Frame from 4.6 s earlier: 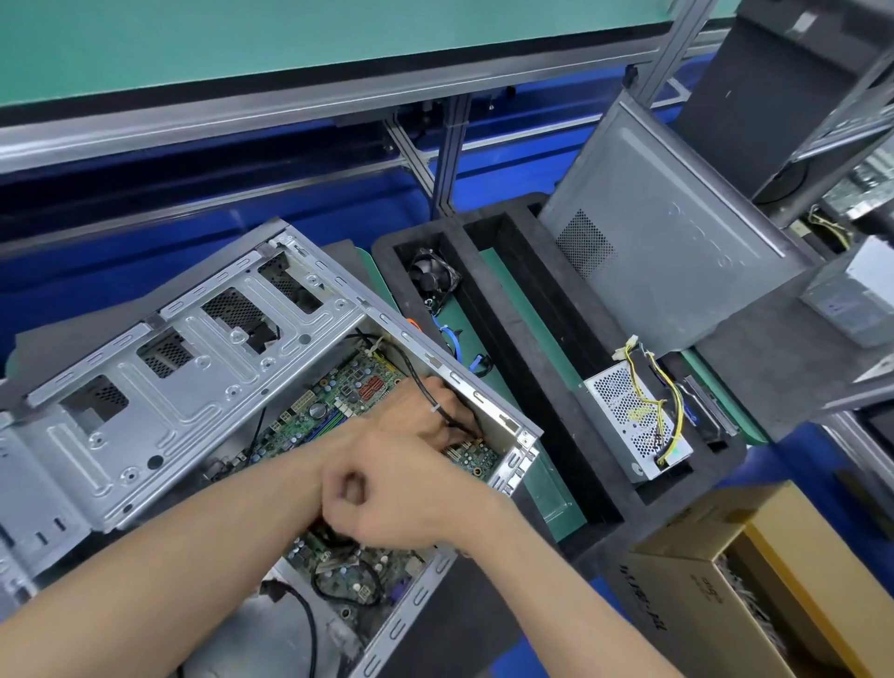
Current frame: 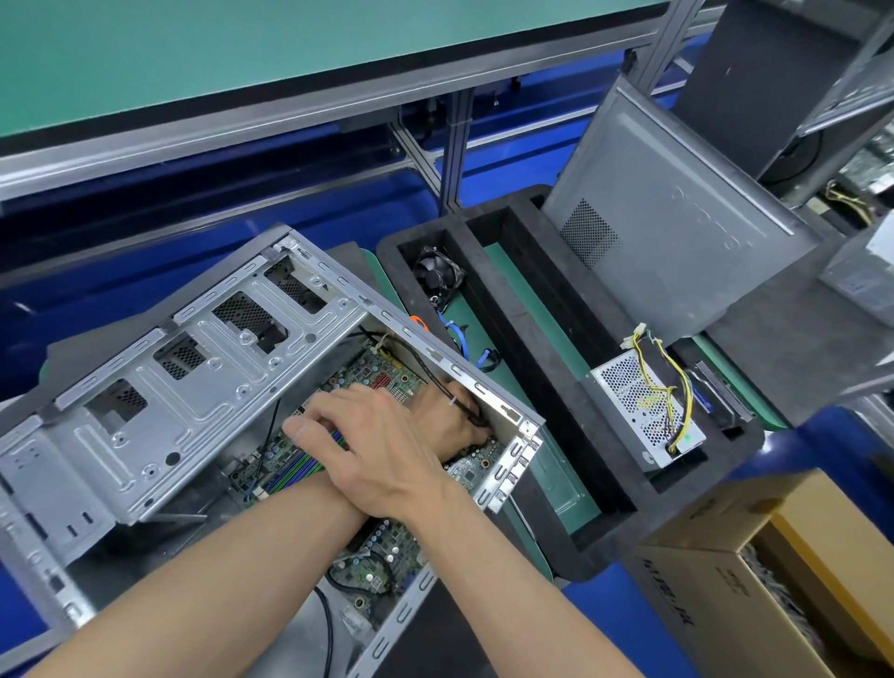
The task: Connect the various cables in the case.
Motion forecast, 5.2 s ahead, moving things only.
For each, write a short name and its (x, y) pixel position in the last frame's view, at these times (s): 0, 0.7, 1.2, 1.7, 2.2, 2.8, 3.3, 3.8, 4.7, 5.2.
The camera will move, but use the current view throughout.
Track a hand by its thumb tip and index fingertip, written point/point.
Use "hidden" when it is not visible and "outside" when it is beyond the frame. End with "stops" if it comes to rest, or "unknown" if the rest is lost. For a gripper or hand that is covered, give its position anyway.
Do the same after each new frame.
thin black cable with green connector: (271, 424) (271, 424) (262, 430) (294, 444) (295, 439) (305, 418) (304, 420) (310, 399) (362, 367) (367, 368)
right hand: (290, 412)/(312, 442) (289, 411)/(307, 420) (338, 417)/(343, 423) (343, 430)/(341, 444) (297, 463)/(328, 487) (328, 434)/(315, 427) (323, 438)/(319, 426) (352, 431)/(362, 443) (328, 464)/(348, 459) (361, 448)/(375, 445)

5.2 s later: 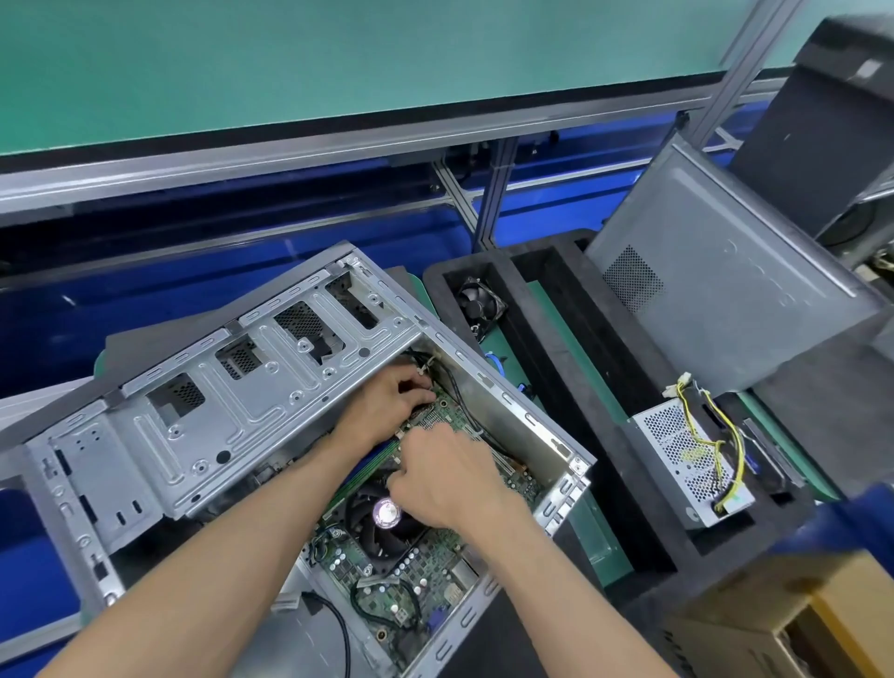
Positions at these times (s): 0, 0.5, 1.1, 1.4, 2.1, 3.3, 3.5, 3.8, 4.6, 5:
left hand: (434, 393)/(431, 389) (435, 393)/(429, 383) (437, 392)/(434, 389) (433, 393)/(428, 392) (433, 393)/(434, 390) (423, 384)/(435, 380) (418, 385)/(432, 378) (416, 384)/(429, 378) (409, 385)/(436, 371) (409, 384)/(437, 371)
right hand: (404, 468)/(420, 466) (426, 447)/(453, 396) (435, 437)/(448, 391) (440, 436)/(442, 415) (438, 431)/(446, 383) (436, 431)/(435, 435) (436, 431)/(434, 436) (438, 432)/(438, 438) (440, 431)/(441, 415) (439, 430)/(451, 392)

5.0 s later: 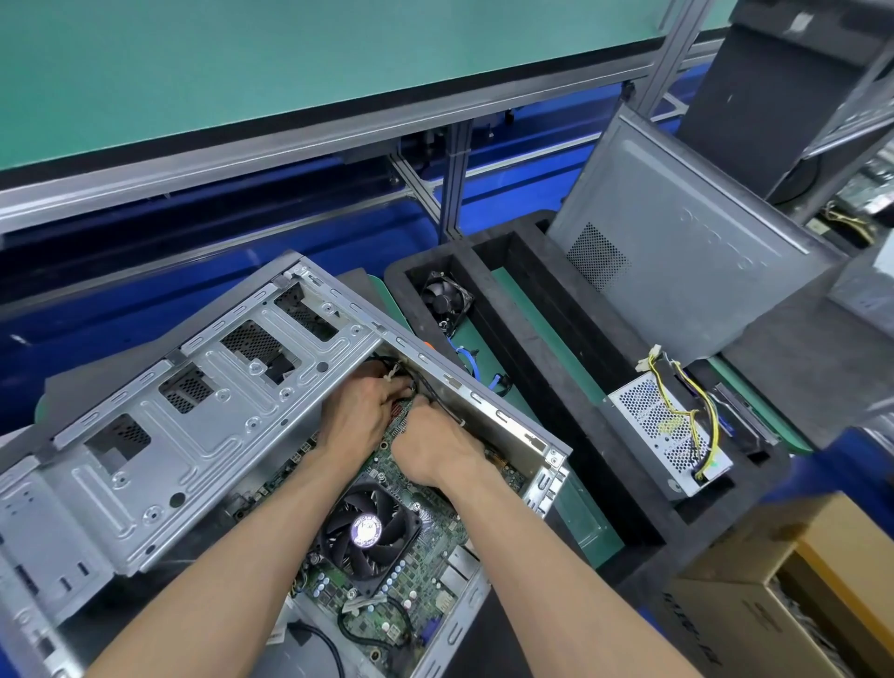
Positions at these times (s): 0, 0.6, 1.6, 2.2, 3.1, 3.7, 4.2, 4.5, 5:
left hand: (379, 392)/(407, 374) (392, 386)/(408, 377) (404, 392)/(410, 388) (409, 388)/(410, 386) (376, 402)/(407, 385) stops

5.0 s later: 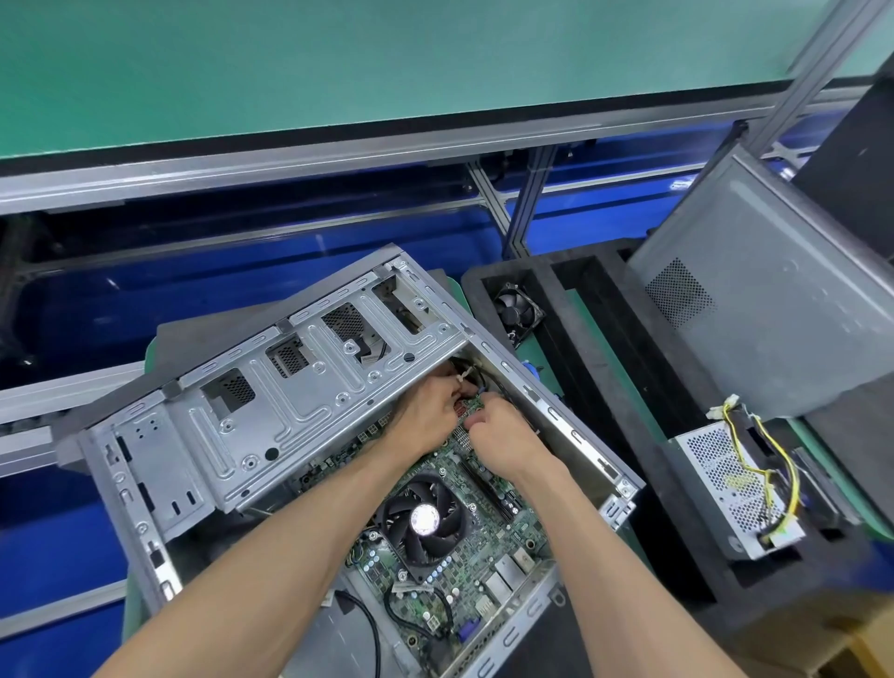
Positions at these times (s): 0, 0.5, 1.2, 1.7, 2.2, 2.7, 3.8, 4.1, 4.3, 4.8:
thin black cable with green connector: (460, 393) (460, 394) (426, 389) hidden hidden hidden hidden hidden hidden hidden
looped black cable with white tag: (379, 650) (379, 650) (379, 650) (379, 650) (379, 650) (365, 644) (371, 629) (370, 635) (369, 637) (361, 629)
left hand: (440, 401)/(471, 384) (446, 402)/(475, 382) (412, 407)/(414, 371) (369, 452)/(362, 418) (316, 532)/(322, 511) (290, 608)/(293, 557) (330, 611)/(314, 607) (353, 545)/(366, 543) (391, 494)/(384, 476) (400, 478)/(397, 462)
right hand: (486, 429)/(483, 399) (487, 440)/(487, 398) (485, 437)/(482, 416) (459, 457)/(440, 451) (442, 452)/(420, 466) (439, 453)/(418, 461) (442, 455)/(426, 466) (441, 455)/(420, 463) (437, 455)/(413, 461) (415, 449)/(403, 464)

